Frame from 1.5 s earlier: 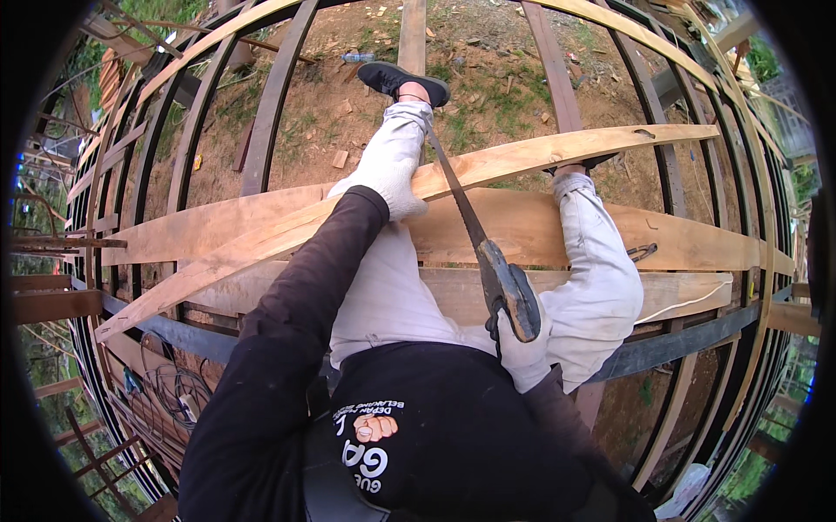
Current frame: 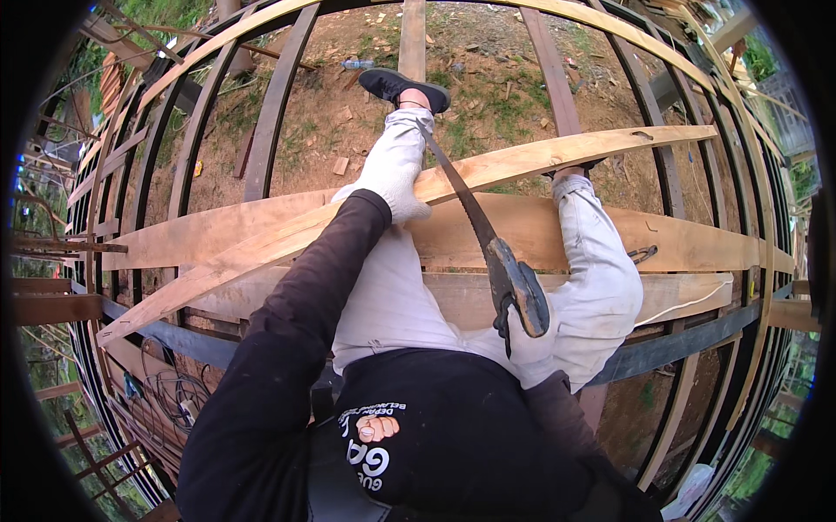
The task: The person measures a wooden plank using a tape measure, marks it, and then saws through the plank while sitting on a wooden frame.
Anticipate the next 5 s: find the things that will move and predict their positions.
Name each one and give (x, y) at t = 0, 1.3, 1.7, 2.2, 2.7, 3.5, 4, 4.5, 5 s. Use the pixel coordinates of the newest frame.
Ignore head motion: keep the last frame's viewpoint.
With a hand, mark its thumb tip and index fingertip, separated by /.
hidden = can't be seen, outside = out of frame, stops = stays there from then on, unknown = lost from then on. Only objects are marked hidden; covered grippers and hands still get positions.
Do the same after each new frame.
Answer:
hand saw with dark handle: (494, 247) (489, 253) (475, 230) (463, 189) (462, 187) (462, 184) (455, 178) (457, 181) (465, 201)
left hand: (425, 205)/(418, 152) (436, 168)/(418, 141) (436, 170)/(418, 142) (437, 165)/(420, 141) stops
right hand: (505, 301)/(519, 264) (499, 307)/(514, 270) (491, 287)/(503, 255) (479, 241)/(496, 210) (481, 248)/(496, 217) (485, 263)/(497, 234) (468, 243)/(489, 210) (473, 242)/(491, 209) (480, 266)/(497, 234)

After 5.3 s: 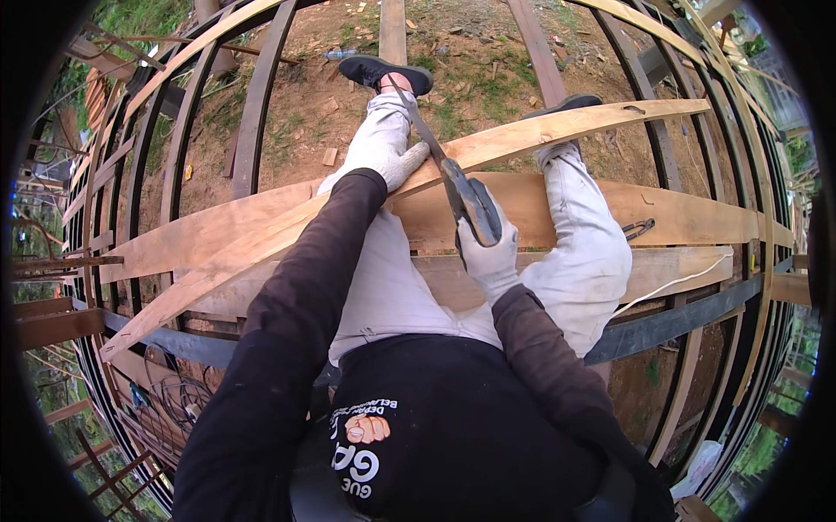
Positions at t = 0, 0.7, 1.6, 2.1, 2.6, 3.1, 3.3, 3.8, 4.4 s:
hand saw with dark handle: (445, 167) (493, 253) (481, 272) (473, 254) (475, 227) (467, 200) (466, 174) (471, 213) (500, 288)
long narrow pale wooden plank: (428, 168) (427, 165) (422, 168) (418, 172) (421, 165) (418, 154) (430, 149) (416, 159) (422, 160)
left hand: (426, 147)/(409, 119) (414, 191)/(405, 139) (412, 185)/(418, 152) (416, 181)/(422, 148) (413, 182)/(415, 145) (412, 177)/(404, 145) (416, 174)/(408, 131) (408, 183)/(403, 134) (406, 181)/(404, 148)
right hand: (467, 238)/(482, 205) (503, 310)/(516, 275) (483, 310)/(498, 273) (480, 295)/(493, 262) (481, 279)/(498, 244) (482, 252)/(496, 223) (479, 233)/(490, 206) (493, 279)/(508, 242) (505, 329)/(524, 288)

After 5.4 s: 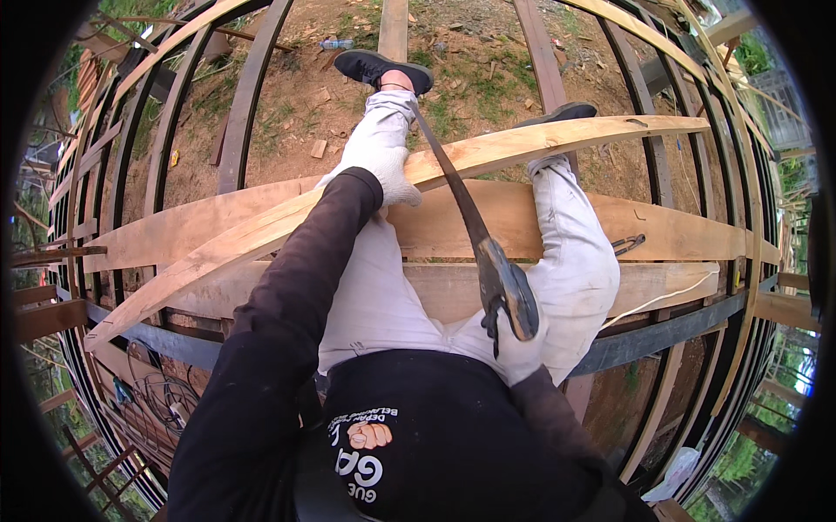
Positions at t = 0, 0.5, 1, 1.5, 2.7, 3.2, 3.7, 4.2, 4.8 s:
hand saw with dark handle: (483, 244) (470, 219) (458, 185) (453, 159) (493, 274) (501, 275) (495, 263) (486, 270) (457, 187)
left hand: (418, 189)/(408, 149) (416, 192)/(405, 155) (413, 202)/(403, 160) (418, 197)/(409, 161) (402, 196)/(399, 154) (416, 199)/(406, 143) (419, 210)/(408, 176) (404, 203)/(393, 166) (416, 197)/(405, 164)
right hand: (489, 293)/(505, 261) (489, 277)/(502, 246) (483, 251)/(499, 223) (476, 225)/(486, 203) (493, 315)/(502, 281) (503, 316)/(517, 284) (489, 254)/(497, 228) (501, 309)/(513, 274) (486, 236)/(492, 211)

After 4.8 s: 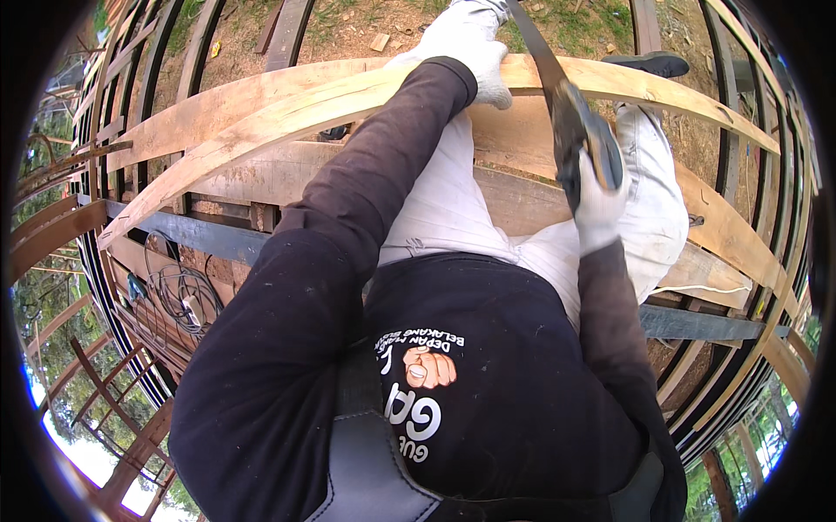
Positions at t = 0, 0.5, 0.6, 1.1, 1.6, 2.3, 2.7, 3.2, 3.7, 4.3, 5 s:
hand saw with dark handle: (560, 90) (553, 93) (556, 92) (552, 109) (622, 84) (661, 130) (742, 241) (668, 255) stops
long narrow pale wooden plank: (520, 72) (514, 73) (518, 73) (510, 87) (598, 110) stops
left hand: (501, 93)/(491, 56) (494, 99)/(483, 63) (498, 95)/(489, 60) (491, 113)/(489, 72) outside (640, 260)/(694, 232) (587, 133)/(606, 113) (584, 166)/(566, 142) (575, 174)/(563, 152) (587, 200)/(577, 166) (557, 202)/(553, 170)
right hand: (578, 152)/(586, 128) (571, 160)/(585, 133) (575, 155)/(581, 135) (570, 183)/(586, 150) (618, 151)/(634, 129) (669, 193)/(690, 166) (710, 254)/(733, 251) (629, 265)/(647, 246) (626, 328)/(629, 302) (601, 350)/(600, 327) (610, 337)/(618, 312)

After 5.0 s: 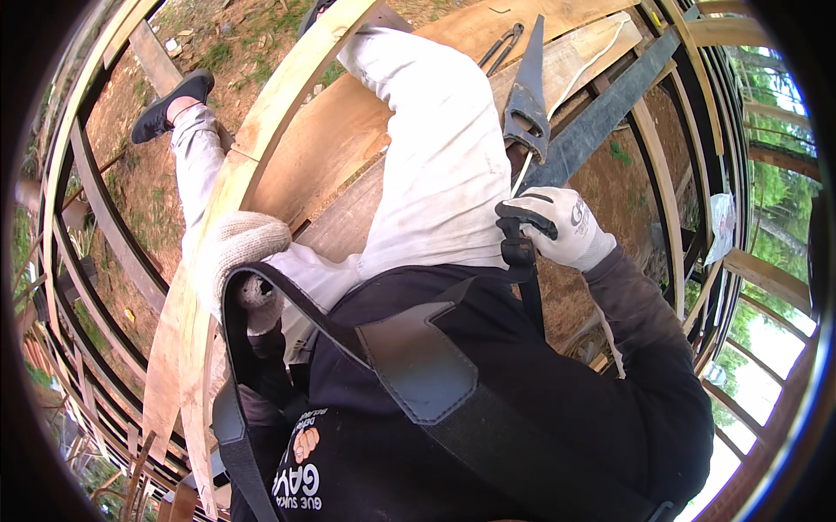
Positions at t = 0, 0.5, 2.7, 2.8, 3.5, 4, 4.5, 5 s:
left hand: (272, 272)/(273, 232) (313, 273)/(310, 247) (154, 214)/(152, 202) (156, 204)/(153, 194) (304, 295)/(319, 281) (288, 253)/(308, 246) (360, 258)/(385, 278) (358, 246)/(386, 235)
right hand: (525, 232)/(503, 209) (491, 107)/(471, 76) (392, 344)/(310, 312) (375, 340)/(299, 301) (297, 212)/(292, 186) (488, 184)/(473, 192) (301, 270)/(271, 267) (383, 315)/(351, 290)

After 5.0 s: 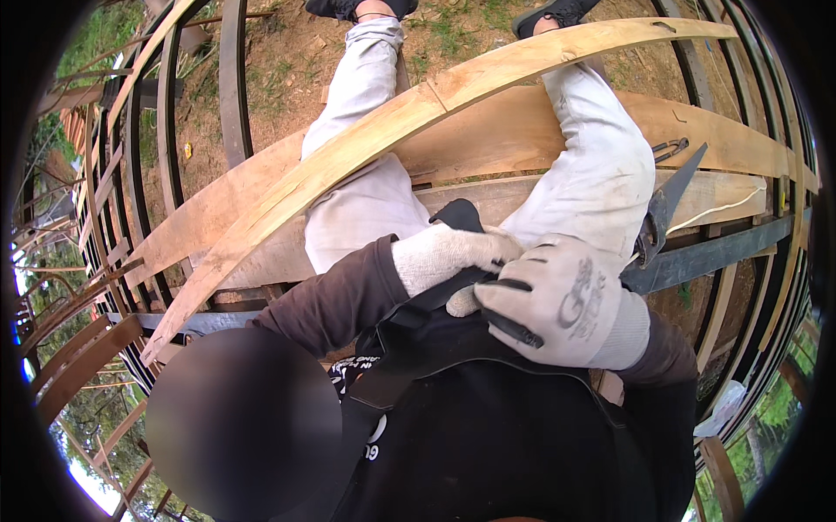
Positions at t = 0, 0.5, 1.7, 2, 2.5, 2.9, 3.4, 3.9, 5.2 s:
hand saw with dark handle: (662, 202) (662, 202) (662, 202) (662, 202) (662, 202) (662, 202) (662, 202) (696, 197) (459, 105)
left hand: (504, 247)/(523, 251) (483, 282)/(527, 268) (516, 312)/(520, 302) (508, 280)/(519, 299) (477, 255)/(497, 241) (476, 271)/(510, 249) (392, 295)/(407, 242) (414, 142)/(393, 87) (420, 122)/(400, 93)
right hand: (501, 320)/(489, 284) (501, 279)/(472, 251) (487, 245)/(449, 213) (529, 248)/(493, 232) (506, 314)/(476, 293) (495, 267)/(475, 251) (572, 284)/(578, 251) (679, 213)/(689, 219) (482, 172)/(499, 162)

